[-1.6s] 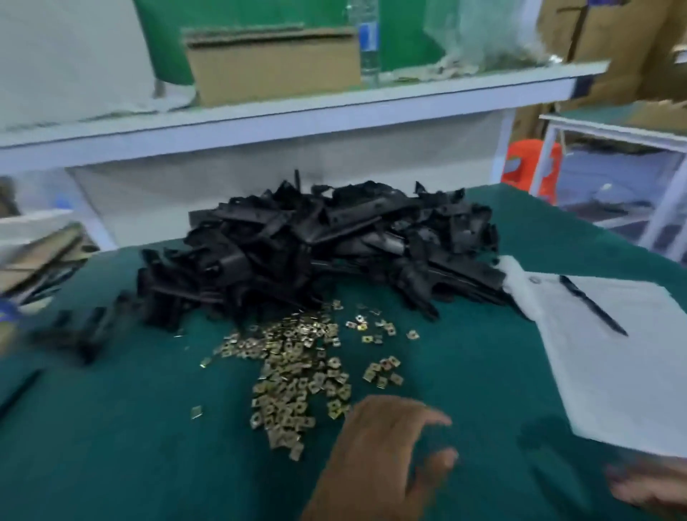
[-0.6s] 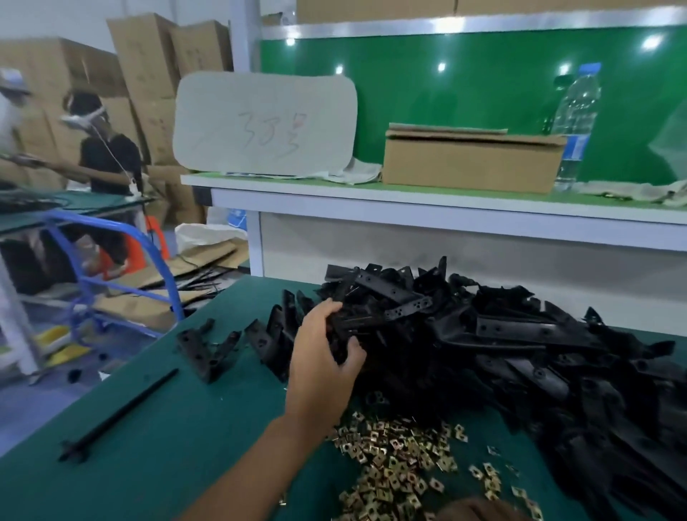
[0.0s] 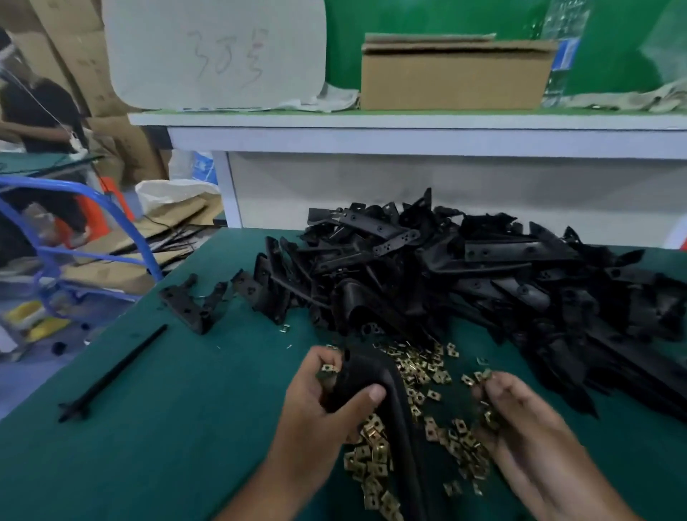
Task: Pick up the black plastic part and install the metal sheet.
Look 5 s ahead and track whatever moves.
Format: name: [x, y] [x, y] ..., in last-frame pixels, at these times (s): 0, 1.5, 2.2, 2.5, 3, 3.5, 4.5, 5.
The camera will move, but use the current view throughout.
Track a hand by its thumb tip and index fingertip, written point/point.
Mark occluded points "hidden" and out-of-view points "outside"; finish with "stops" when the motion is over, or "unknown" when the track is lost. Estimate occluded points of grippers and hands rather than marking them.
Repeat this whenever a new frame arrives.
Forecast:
black plastic bracket: [393, 414] outside outside outside outside outside outside [404, 510]
brass metal clip: [485, 392] [468, 404] [473, 431] [453, 432] [441, 448] [443, 461] [432, 452] [418, 441]
left hand: [384, 390]/[355, 381] [445, 486]/[430, 446] [457, 511]/[431, 432] [449, 496]/[420, 435] [462, 507]/[423, 442] [460, 516]/[426, 447] [443, 494]/[438, 434] [442, 469]/[421, 429]
right hand: [478, 383]/[478, 388] [468, 412]/[470, 402] [472, 441]/[479, 427] [461, 433]/[452, 423] [445, 443]/[448, 439] [446, 456]/[449, 454] [444, 447]/[437, 445] [480, 421]/[461, 383]

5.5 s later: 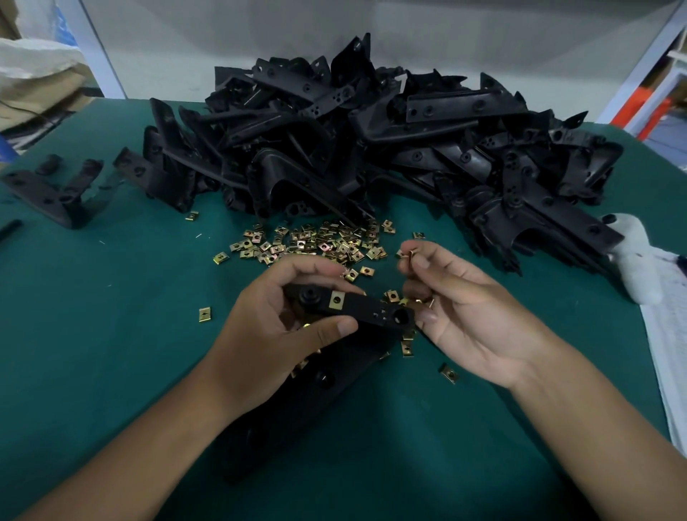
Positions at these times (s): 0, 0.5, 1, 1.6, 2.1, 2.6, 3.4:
brass metal clip: [409, 256] [400, 266] [404, 273] [385, 294] [384, 296] [384, 297] [378, 304]
left hand: [355, 319]/[342, 274] [354, 315]/[335, 267] [366, 322]/[341, 266] [359, 318]/[335, 263] [359, 322]/[338, 266] [356, 317]/[335, 268] [351, 309]/[328, 262]
right hand: [411, 264]/[401, 247] [399, 273]/[394, 255] [404, 278]/[399, 274] [388, 289]/[386, 288] [388, 293]/[385, 294] [393, 292]/[388, 288] [370, 327]/[382, 297]

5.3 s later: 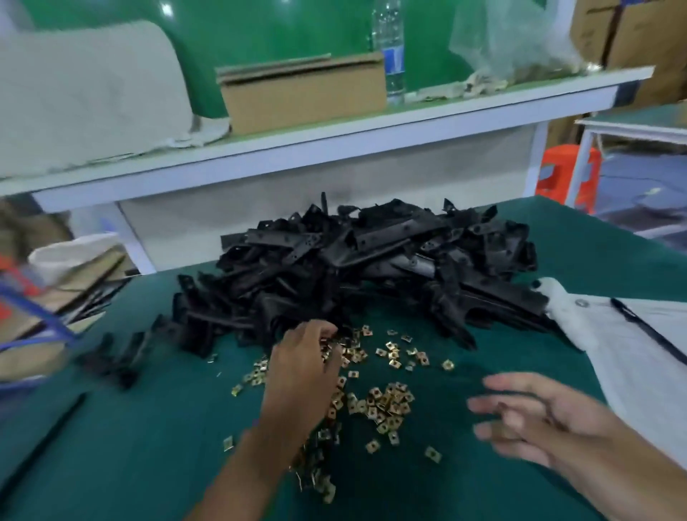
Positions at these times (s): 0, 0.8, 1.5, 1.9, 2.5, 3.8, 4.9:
black plastic bracket: [295, 317] [270, 327] [306, 383] [312, 406] [322, 446] [329, 470] [334, 470]
brass metal clip: hidden hidden hidden hidden [388, 359] [363, 407] [365, 417]
left hand: [339, 344]/[335, 326] [235, 326]/[212, 300] [290, 379]/[296, 365] unknown
right hand: [519, 401]/[495, 371] [377, 381]/[360, 373] [397, 373]/[385, 344] [396, 360]/[385, 335] [391, 376]/[386, 355] [364, 409]/[369, 401] [366, 411]/[371, 411]

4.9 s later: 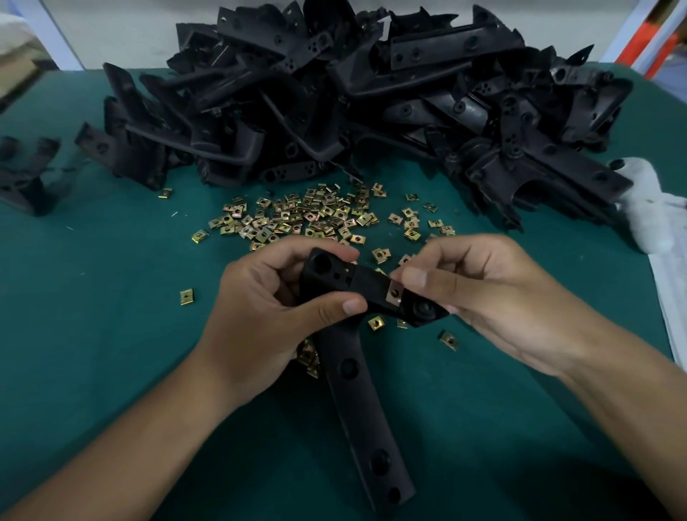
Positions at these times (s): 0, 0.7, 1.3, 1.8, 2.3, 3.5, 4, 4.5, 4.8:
black plastic bracket: [345, 357] [347, 362] [370, 388] [376, 388] [372, 379] outside hidden hidden hidden
brass metal clip: [395, 293] [401, 297] [439, 343] [438, 332] [430, 320] outside hidden hidden hidden
brass metal clip: hidden hidden [400, 268] [396, 285] [385, 293] outside hidden hidden hidden
left hand: [367, 310]/[362, 259] [356, 298]/[350, 254] [382, 320]/[386, 274] [377, 317]/[377, 281] [371, 307]/[373, 267] outside outside [240, 168]/[213, 131] [231, 170]/[210, 135]
right hand: [400, 285]/[404, 286] [423, 261]/[388, 222] [410, 270]/[394, 258] [399, 283]/[411, 283] [417, 258]/[387, 282] outside unknown

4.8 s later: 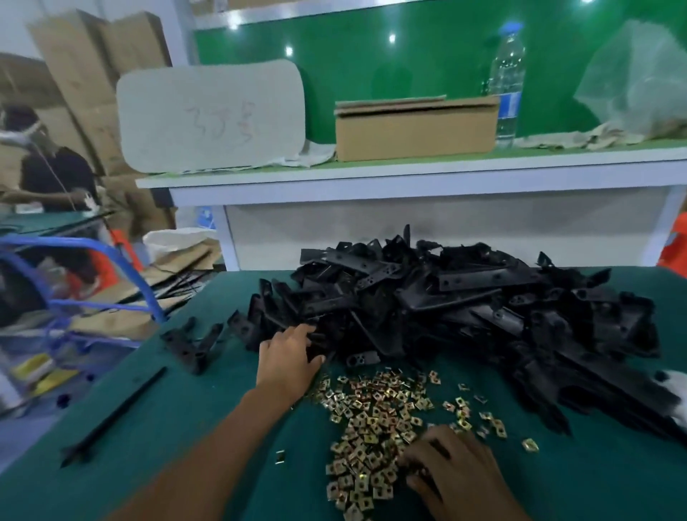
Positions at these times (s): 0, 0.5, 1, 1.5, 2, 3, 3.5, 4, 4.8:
black plastic bracket: hidden [348, 313] [346, 390] [388, 472] [390, 492] [389, 511] [388, 515] [387, 520] [381, 501]
brass metal clip: hidden hidden [476, 405] [457, 416] [447, 425] [436, 444] [436, 447] [429, 466] [405, 437]
left hand: [323, 351]/[313, 326] [340, 319]/[342, 283] [364, 360]/[366, 339] [404, 448]/[392, 413] [407, 460]/[399, 419] [417, 472]/[409, 434] [417, 472]/[409, 434] [419, 477]/[411, 443] [397, 454]/[396, 432]
right hand: [390, 494]/[388, 463] [418, 434]/[405, 425] [476, 399]/[461, 404] [461, 411]/[448, 412] [457, 425]/[442, 435] [439, 446]/[435, 459] [439, 445]/[441, 460] [426, 457]/[433, 468] [450, 425]/[446, 431]

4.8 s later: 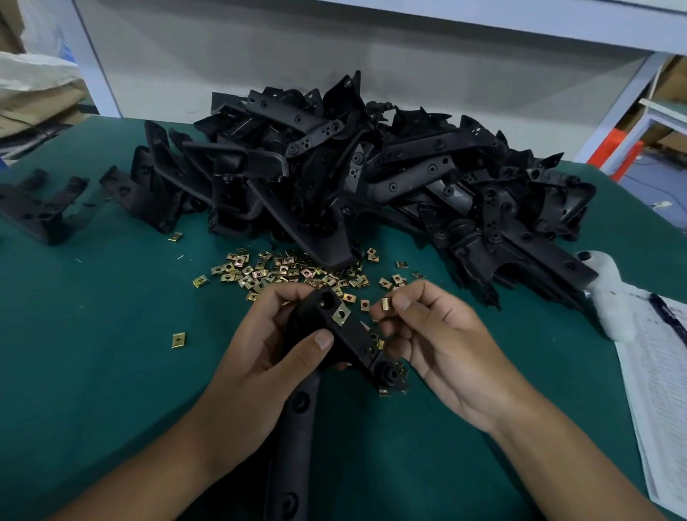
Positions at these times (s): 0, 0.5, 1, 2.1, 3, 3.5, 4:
black plastic bracket: [305, 385] [299, 383] [298, 387] [302, 396] [309, 390] [366, 388] outside
brass metal clip: [340, 315] [330, 307] [329, 305] [328, 319] [315, 309] [330, 320] outside
brass metal clip: [386, 304] [384, 306] [371, 321] [371, 341] [356, 330] [382, 324] outside
left hand: [328, 333]/[329, 310] [347, 352]/[322, 300] [351, 349]/[321, 300] [357, 364]/[333, 327] [344, 335]/[329, 297] [346, 348]/[340, 309] outside
right hand: [394, 301]/[388, 307] [390, 303]/[375, 294] [378, 324]/[372, 313] [381, 336]/[371, 330] [356, 356]/[357, 321] [379, 343]/[382, 310] outside

